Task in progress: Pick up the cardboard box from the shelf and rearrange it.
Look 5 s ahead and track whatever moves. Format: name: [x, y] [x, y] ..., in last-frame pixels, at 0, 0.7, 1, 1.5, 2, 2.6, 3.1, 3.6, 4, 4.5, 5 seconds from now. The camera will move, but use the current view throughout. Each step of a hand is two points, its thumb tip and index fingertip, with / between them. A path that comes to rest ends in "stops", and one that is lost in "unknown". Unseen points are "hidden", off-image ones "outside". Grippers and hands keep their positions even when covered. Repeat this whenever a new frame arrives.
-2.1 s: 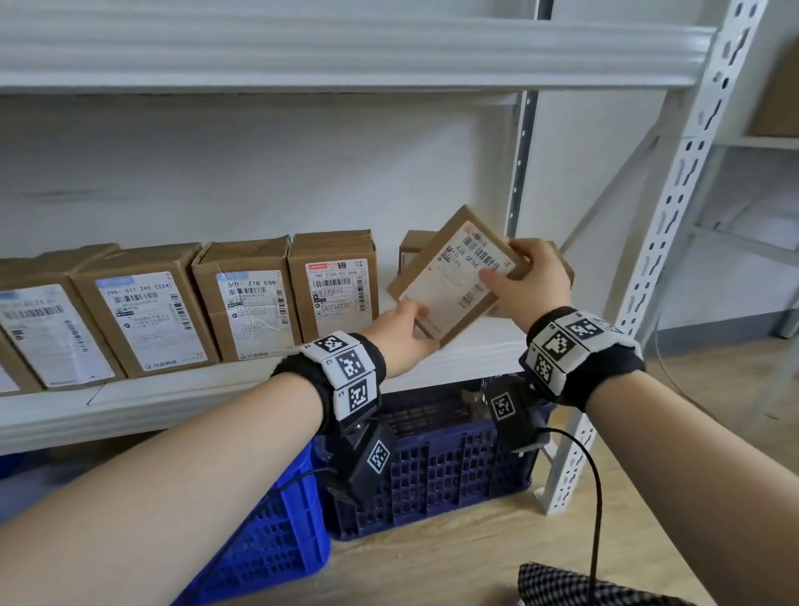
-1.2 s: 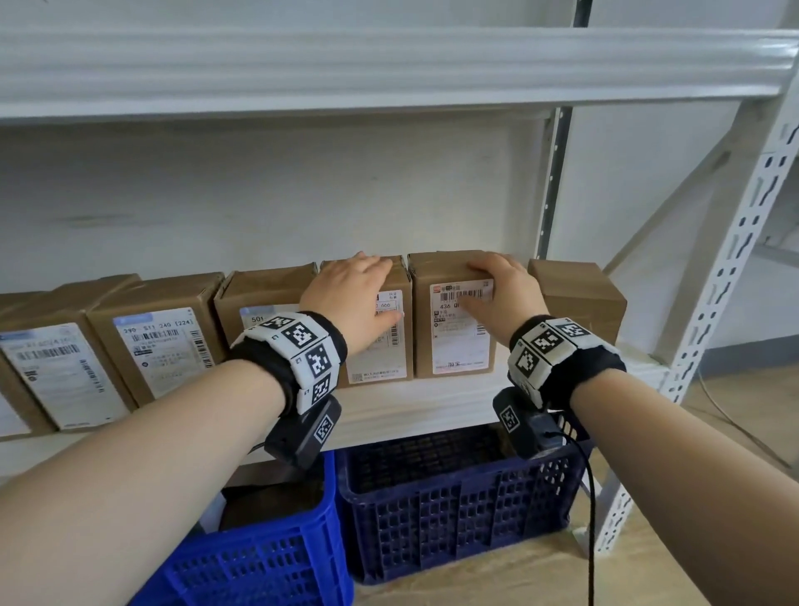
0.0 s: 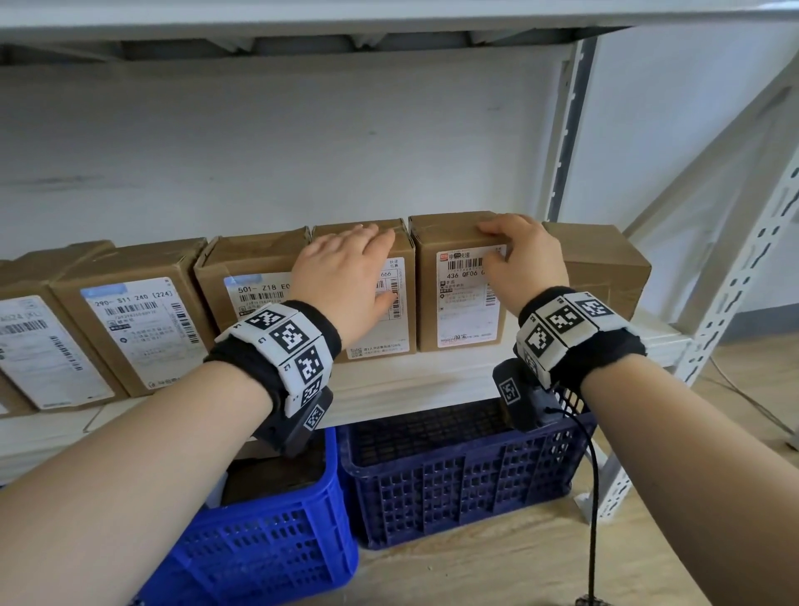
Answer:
cardboard box with blue-marked white label: [518, 249] [518, 249] [518, 249] [518, 249] [511, 250] [524, 265] [517, 244] [558, 197] [561, 259] [532, 251] [533, 252]
left hand: [398, 283]/[389, 220] [435, 267]/[421, 207] [491, 271]/[486, 200] [475, 273]/[474, 207] [472, 265]/[475, 205] [469, 265]/[472, 207] [468, 265]/[475, 206] [458, 265]/[473, 205] stops
right hand: [497, 252]/[478, 222] [542, 233]/[531, 211] [547, 278]/[541, 277] [531, 262]/[525, 234] [496, 272]/[494, 249] [493, 257]/[517, 244] [499, 259]/[529, 222] [553, 218]/[571, 149] [563, 268]/[529, 198] [538, 227]/[549, 211] [508, 234]/[550, 209]

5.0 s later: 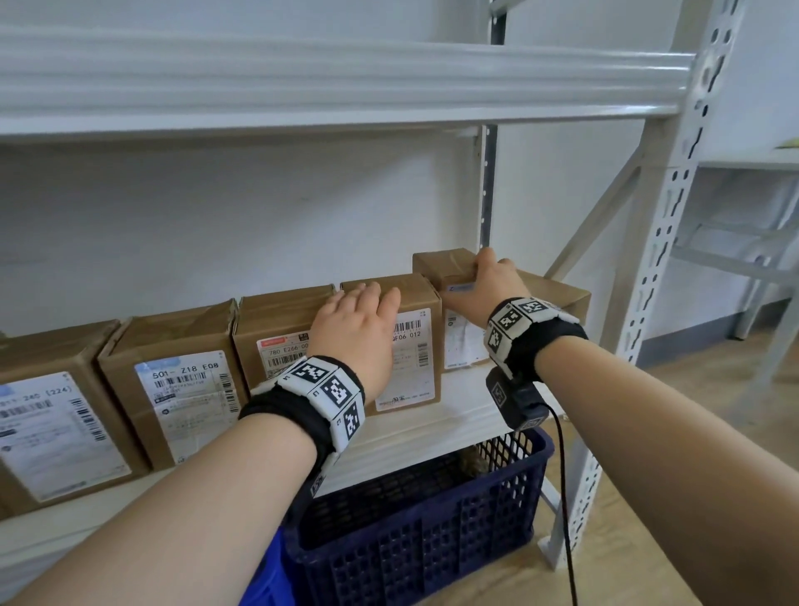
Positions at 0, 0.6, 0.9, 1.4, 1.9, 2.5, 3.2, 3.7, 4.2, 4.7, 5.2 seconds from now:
cardboard box with blue-marked white label: [458, 310] [465, 322] [463, 323] [468, 328] stops
brown cardboard box with shipping label: [556, 304] [556, 304] [556, 304] [556, 304] [556, 304] [544, 315] [534, 317] [553, 295] [544, 309] [544, 326] [543, 325]
left hand: [389, 330]/[397, 272] [391, 328]/[395, 273] [393, 327]/[395, 273] [392, 328]/[395, 275] [390, 331]/[395, 270] [457, 320]/[446, 255] [464, 310]/[482, 270] [460, 320]/[479, 270] stops
right hand: [435, 293]/[471, 267] [452, 285]/[473, 274] [430, 274]/[473, 265] [441, 280]/[476, 271] [440, 282]/[472, 275] [533, 296]/[558, 274] [511, 327]/[543, 294] [518, 250]/[566, 272] [534, 274]/[561, 260] [542, 308]/[524, 290] [505, 319]/[529, 310]

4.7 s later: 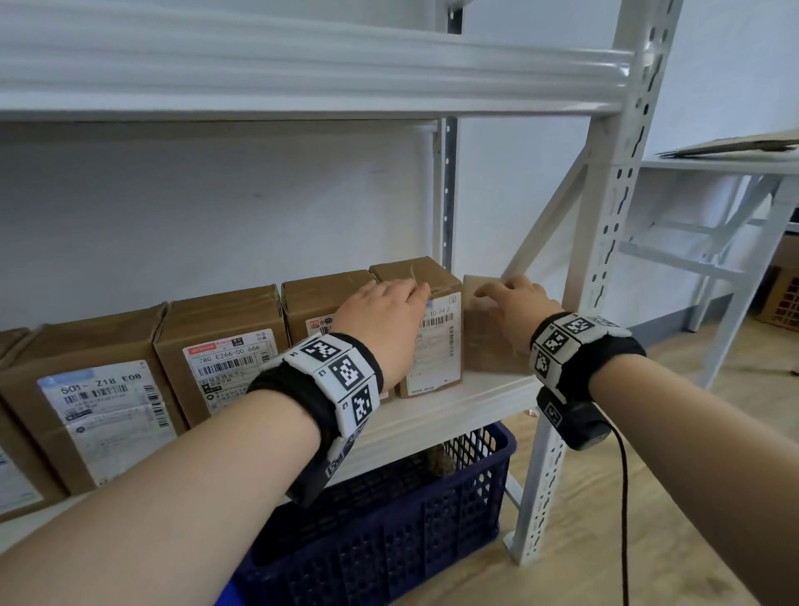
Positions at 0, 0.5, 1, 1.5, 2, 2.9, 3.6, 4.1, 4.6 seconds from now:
left hand: [410, 321]/[429, 265] [411, 321]/[430, 265] [409, 323]/[430, 267] [406, 323]/[429, 267] [407, 324]/[429, 268] [403, 323]/[429, 268] [410, 325]/[427, 266] [425, 319]/[428, 259] [322, 327]/[319, 277]
right hand: [497, 306]/[480, 289] [460, 319]/[486, 308] [478, 328]/[494, 302] [481, 332]/[521, 297] [463, 270]/[501, 252] [458, 265]/[486, 280] [479, 274]/[482, 264] [462, 291]/[459, 259] [426, 306]/[424, 263]

